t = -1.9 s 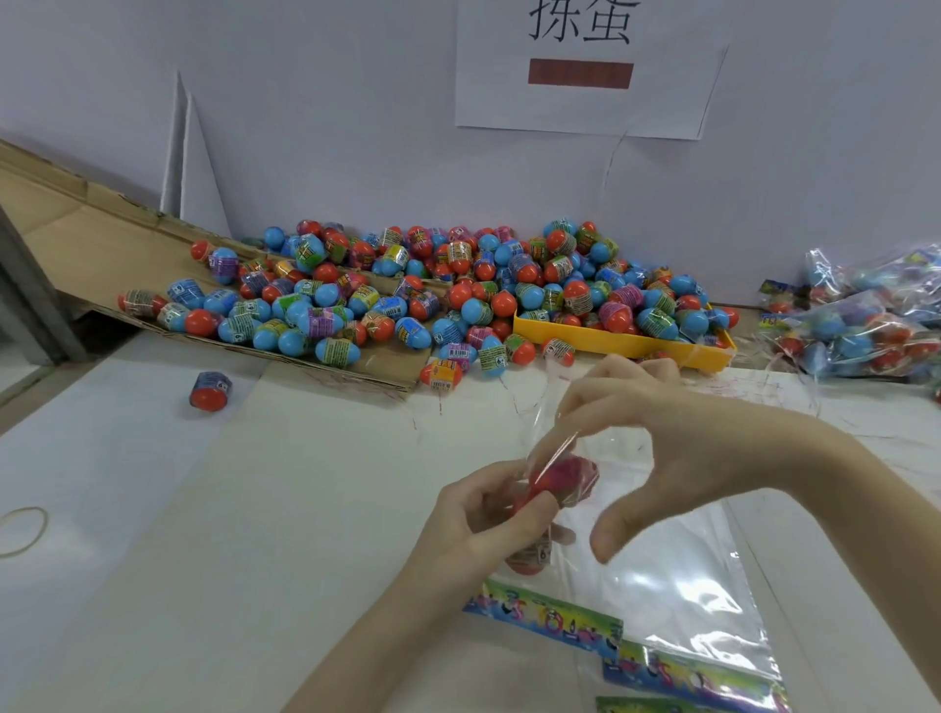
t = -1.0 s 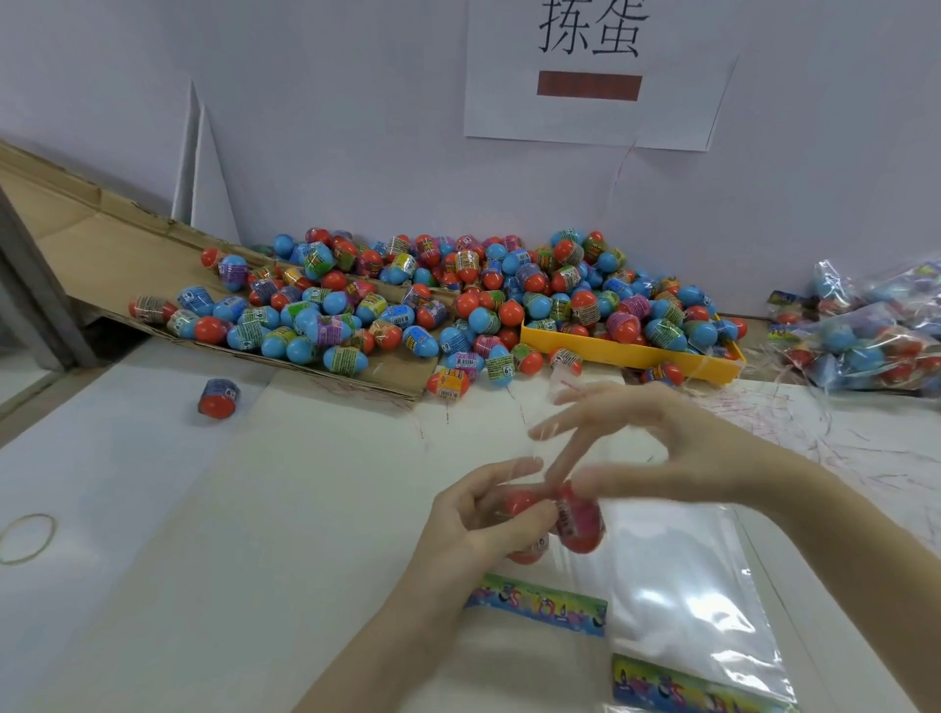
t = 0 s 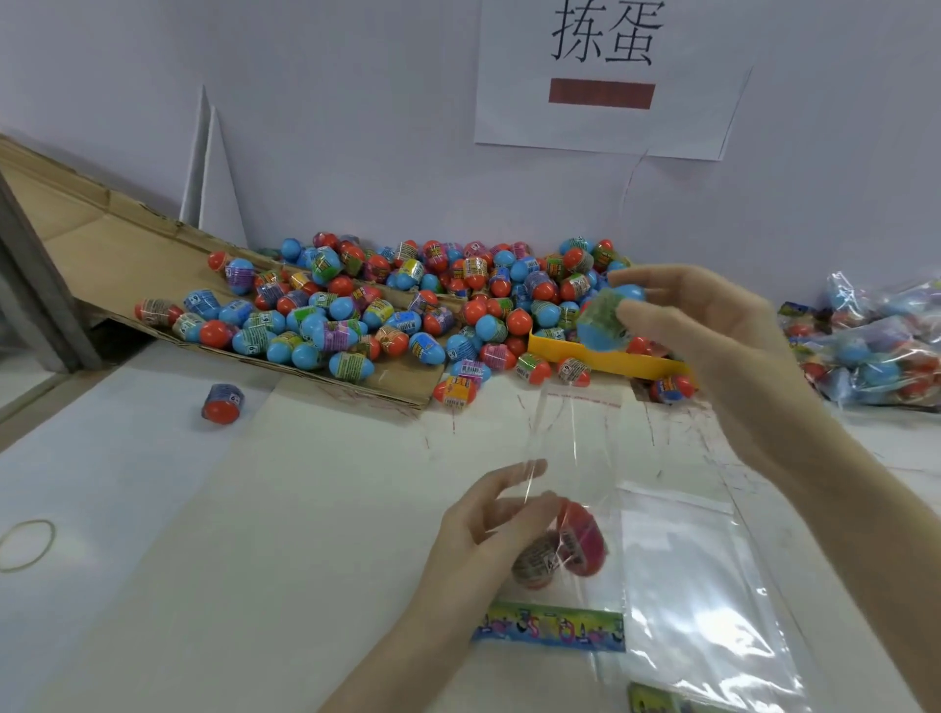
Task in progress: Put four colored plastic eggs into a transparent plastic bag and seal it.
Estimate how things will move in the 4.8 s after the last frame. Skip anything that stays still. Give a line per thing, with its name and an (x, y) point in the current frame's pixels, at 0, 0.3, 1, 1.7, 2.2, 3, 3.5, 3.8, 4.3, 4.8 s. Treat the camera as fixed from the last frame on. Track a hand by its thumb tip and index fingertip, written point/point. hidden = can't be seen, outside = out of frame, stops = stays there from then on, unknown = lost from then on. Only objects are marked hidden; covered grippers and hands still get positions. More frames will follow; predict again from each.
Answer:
clear plastic bag with colorful header: (566, 522) (566, 519) (574, 526) (567, 534) (546, 524) (552, 528) (555, 526) (555, 534) (557, 541) (576, 561)
red egg with dark label: (538, 560) (541, 564) (541, 567) (526, 556) (521, 562) (512, 571) (515, 572) (521, 577) (528, 585) (537, 613)
red egg with pink label: (581, 540) (584, 544) (587, 553) (583, 563) (555, 557) (567, 559) (572, 571) (572, 575) (576, 579) (594, 621)
blue egg with olive-green label: (609, 316) (589, 411) (566, 478) (552, 516) (513, 501) (518, 502) (532, 513) (532, 512) (528, 510) (550, 538)
blue egg with purple label: (469, 372) (469, 372) (469, 372) (469, 372) (469, 372) (561, 290) (579, 416) (583, 444) (581, 510) (604, 551)
left hand: (574, 507)/(560, 465) (590, 504)/(570, 470) (566, 518)/(576, 480) (595, 544)/(560, 474) (551, 526)/(535, 498) (565, 522)/(551, 474) (565, 541)/(556, 467) (574, 553)/(563, 484) (579, 522)/(566, 482) (593, 573)/(593, 514)
right hand: (606, 309)/(600, 279) (579, 418)/(559, 377) (561, 399)/(562, 415) (512, 478)/(538, 481) (505, 301)/(498, 303) (563, 294)/(557, 270) (579, 423)/(531, 394) (570, 443)/(531, 431) (587, 543)/(559, 504) (556, 451)/(556, 380)

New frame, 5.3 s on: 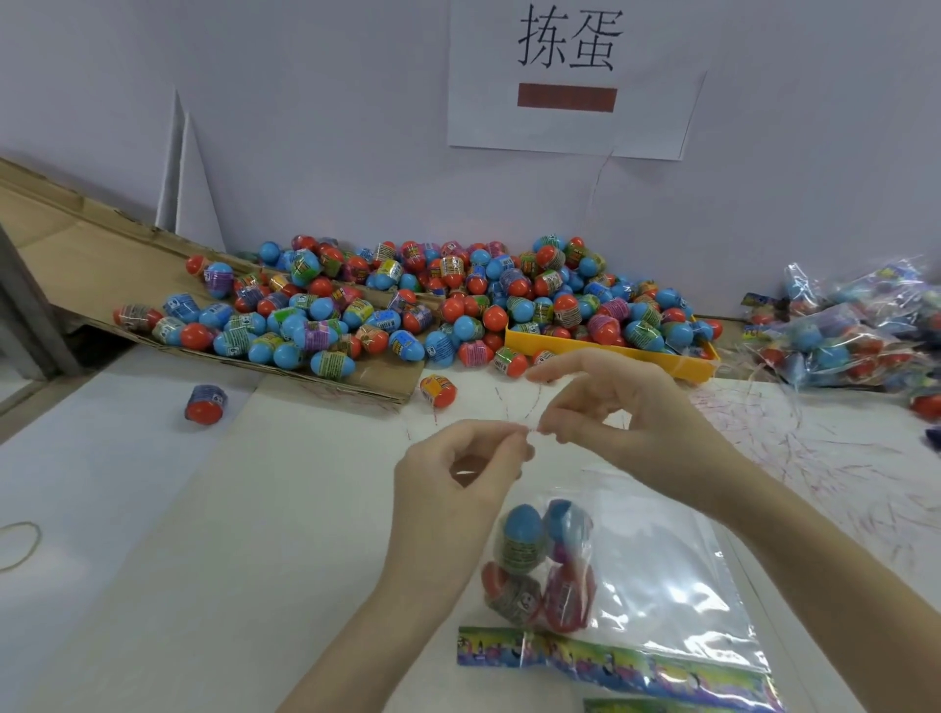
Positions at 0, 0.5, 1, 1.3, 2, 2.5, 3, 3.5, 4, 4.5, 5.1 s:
clear plastic bag with colorful header: (541, 547) (538, 559) (539, 563) (535, 564) (526, 585) (530, 563) (527, 558) (526, 559) (534, 560) (540, 546) (532, 549)
red egg with dark label: (510, 592) (510, 593) (512, 599) (508, 599) (499, 625) (508, 610) (501, 599) (502, 600) (509, 600) (511, 578) (505, 581)
red egg with pink label: (568, 595) (566, 589) (566, 593) (562, 593) (557, 618) (559, 582) (556, 579) (556, 580) (565, 581) (568, 577) (562, 584)
blue egg with olive-green label: (520, 538) (520, 544) (521, 543) (518, 543) (503, 564) (499, 545) (499, 538) (498, 540) (507, 541) (513, 520) (507, 525)
blue egg with purple label: (565, 529) (560, 525) (556, 527) (554, 527) (541, 548) (531, 522) (535, 518) (535, 520) (546, 520) (558, 515) (554, 519)
thin adhesive backing strip: hidden hidden hidden hidden (568, 452) (798, 385) hidden hidden hidden hidden hidden
left hand: (527, 437)/(543, 434) (517, 443)/(557, 453) (526, 451)/(555, 468) (519, 447)/(546, 471) (475, 450)/(509, 466) (459, 451)/(492, 454) (461, 443)/(494, 443) (465, 447)/(498, 446) (480, 448)/(514, 450) (492, 461)/(503, 430) (520, 497)/(521, 469)
right hand: (528, 417)/(518, 374) (539, 437)/(523, 431) (527, 425)/(544, 448) (527, 414)/(542, 432) (614, 370)/(618, 388) (812, 362)/(775, 334) (733, 394)/(711, 348) (745, 326)/(703, 327) (715, 331)/(659, 325) (550, 503)/(541, 483) (587, 497)/(563, 441)

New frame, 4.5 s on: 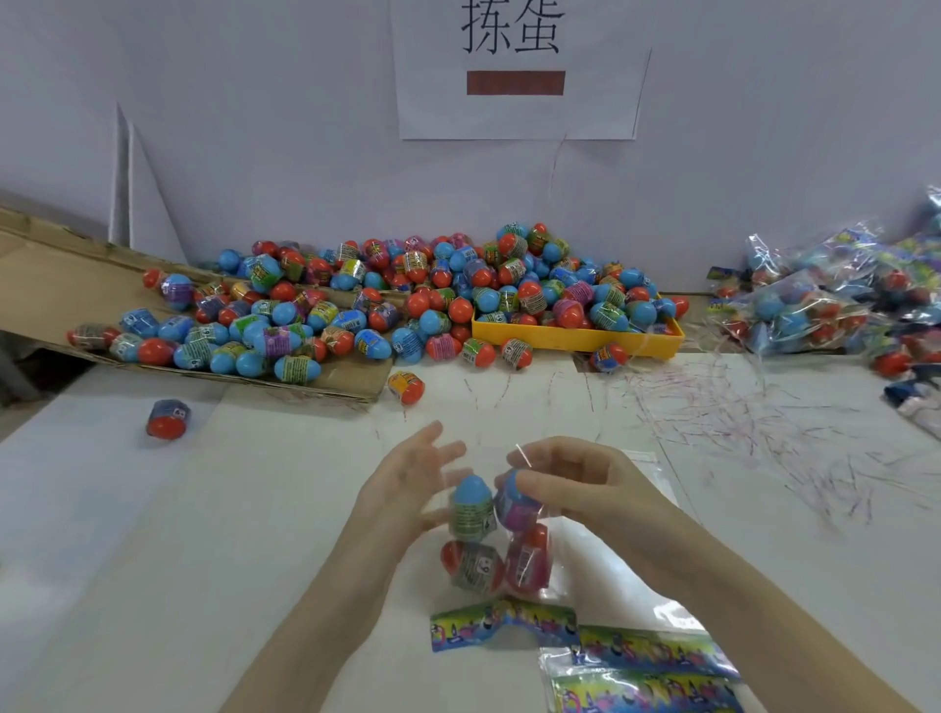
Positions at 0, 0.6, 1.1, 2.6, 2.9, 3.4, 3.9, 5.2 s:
clear plastic bag with colorful header: (500, 532) (491, 537) (494, 551) (480, 586) (472, 591) (465, 587) (456, 591) (881, 189)
red egg with dark label: (472, 566) (466, 569) (471, 581) (456, 596) (450, 600) (444, 595) (438, 601) hidden
red egg with pink label: (528, 560) (522, 568) (529, 579) (518, 587) (510, 593) (504, 588) (498, 595) hidden
blue egg with olive-green label: (472, 509) (467, 514) (468, 520) (455, 531) (449, 535) (445, 531) (441, 536) hidden
blue egg with purple label: (516, 500) (512, 504) (515, 517) (504, 523) (496, 527) (490, 525) (485, 530) hidden
left hand: (444, 452)/(461, 421) (476, 485)/(482, 458) (457, 484)/(470, 474) (430, 532)/(427, 503) (406, 524)/(418, 518) (424, 533)/(420, 505) (422, 537)/(417, 508) (531, 509)/(538, 515)
right hand: (508, 489)/(501, 470) (538, 480)/(520, 427) (547, 479)/(526, 465) (545, 498)/(536, 494) (544, 506)/(533, 510) (544, 494)/(520, 507) (471, 543)/(455, 437) (816, 258)/(762, 271)

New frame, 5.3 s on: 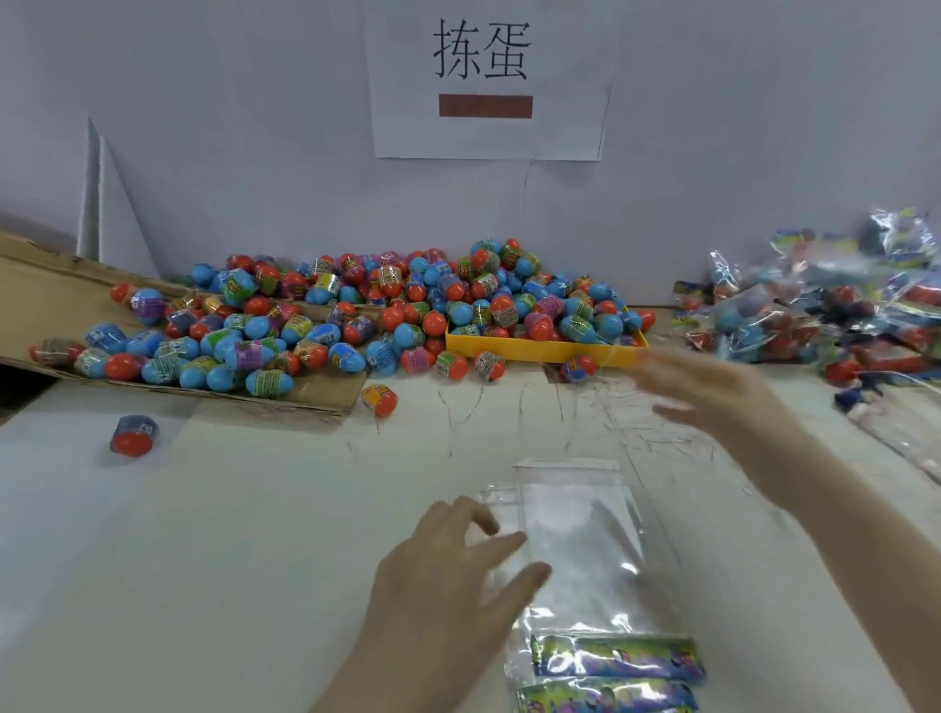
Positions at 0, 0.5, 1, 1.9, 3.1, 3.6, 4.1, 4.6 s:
clear plastic bag with colorful header: (591, 563) (592, 565) (544, 488) (512, 473) (432, 448) (440, 459) (447, 469) (440, 466)
left hand: (560, 562)/(549, 539) (560, 591)/(534, 578) (509, 460)/(538, 452) (493, 420)/(517, 424) (439, 438)/(422, 432) unknown
right hand: (636, 375)/(613, 356) (556, 568)/(551, 561) (609, 463)/(602, 340) unknown

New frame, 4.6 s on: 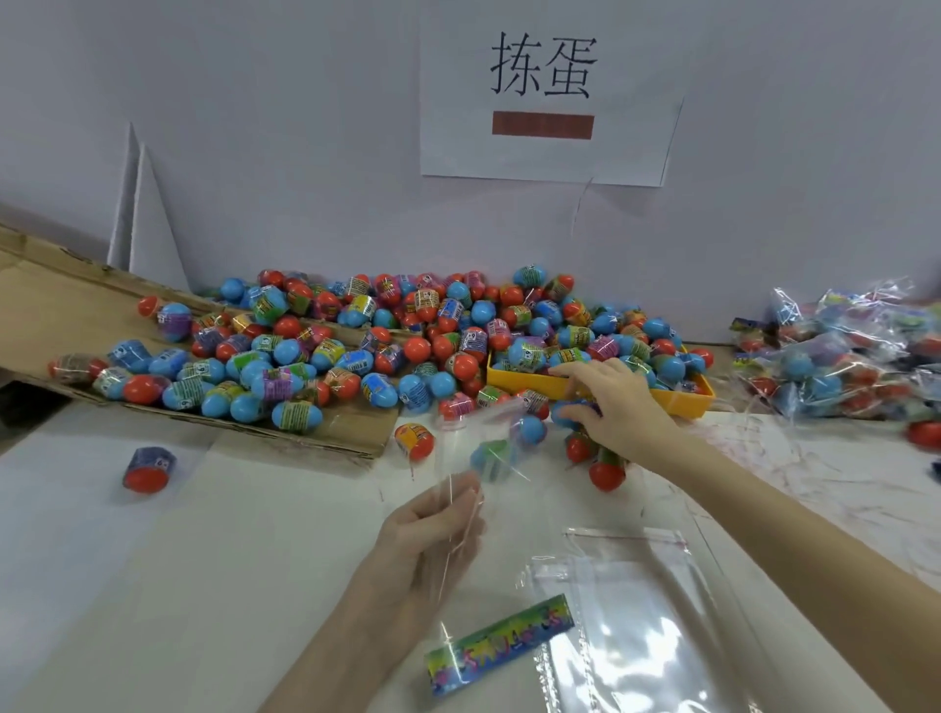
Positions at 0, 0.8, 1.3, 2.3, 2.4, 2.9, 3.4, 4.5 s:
clear plastic bag with colorful header: (493, 541) (589, 600) (627, 677) (580, 651) (578, 648) (558, 689) (527, 667) (509, 669)
blue egg with dark blue label: (573, 413) (646, 456) (701, 511) (611, 568) (608, 572) (535, 643) (490, 678) outside
red egg with dark label: (461, 491) (457, 526) (457, 526) (457, 526) (457, 526) (457, 526) (457, 526) (526, 422)
left hand: (479, 510)/(491, 484) (618, 609)/(616, 555) (645, 645)/(605, 543) (674, 687)/(614, 521) (663, 681)/(617, 524) (573, 641)/(582, 574) (545, 652)/(537, 588) (556, 683)/(519, 593)
right hand: (560, 398)/(548, 363) (618, 478)/(607, 394) (794, 545)/(663, 420) (572, 611)/(609, 506) (582, 614)/(601, 525) outside/(524, 654) (479, 698)/(469, 622) (515, 437)/(525, 397)

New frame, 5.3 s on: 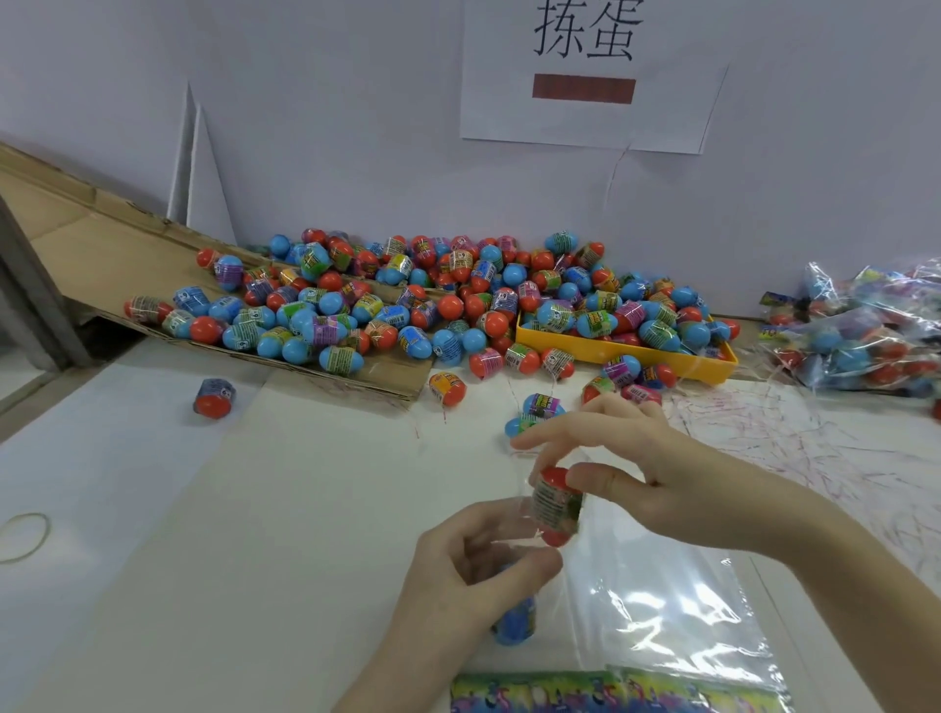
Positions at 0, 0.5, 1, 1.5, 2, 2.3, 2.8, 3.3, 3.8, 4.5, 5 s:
blue egg with dark blue label: (513, 607) (511, 612) (515, 612) (517, 610) (517, 605) (518, 604) (515, 612) (509, 607) (513, 625) (508, 625) (502, 619)
red egg with dark label: (556, 506) (551, 514) (572, 574) (566, 580) (566, 573) (567, 572) (566, 579) (559, 578) (565, 590) (563, 607) (556, 611)
blue egg with bright green label: (526, 429) (526, 429) (526, 429) (528, 427) (597, 375) (538, 447) (528, 544) (520, 538) (518, 546) (510, 553) (509, 550)
blue egg with purple label: (544, 407) (544, 407) (544, 407) (544, 407) (544, 407) (544, 407) (544, 407) (548, 406) (535, 439) (544, 489) (563, 528)
left hand: (570, 569)/(560, 497) (559, 559)/(553, 511) (543, 543)/(549, 501) (540, 536)/(546, 498) (536, 533)/(545, 493) (541, 538)/(543, 491) (542, 536)/(552, 498) (525, 527)/(542, 497) (581, 595)/(555, 513) (578, 590)/(548, 510) (564, 590)/(542, 493)
right hand: (545, 464)/(503, 449) (546, 564)/(524, 500) (528, 605)/(533, 575) (532, 437)/(511, 394) (591, 369)/(569, 318) (528, 464)/(525, 427) (528, 452)/(491, 457) (548, 406)/(536, 367) (524, 463)/(511, 409) (529, 495)/(498, 465) (540, 559)/(530, 512)

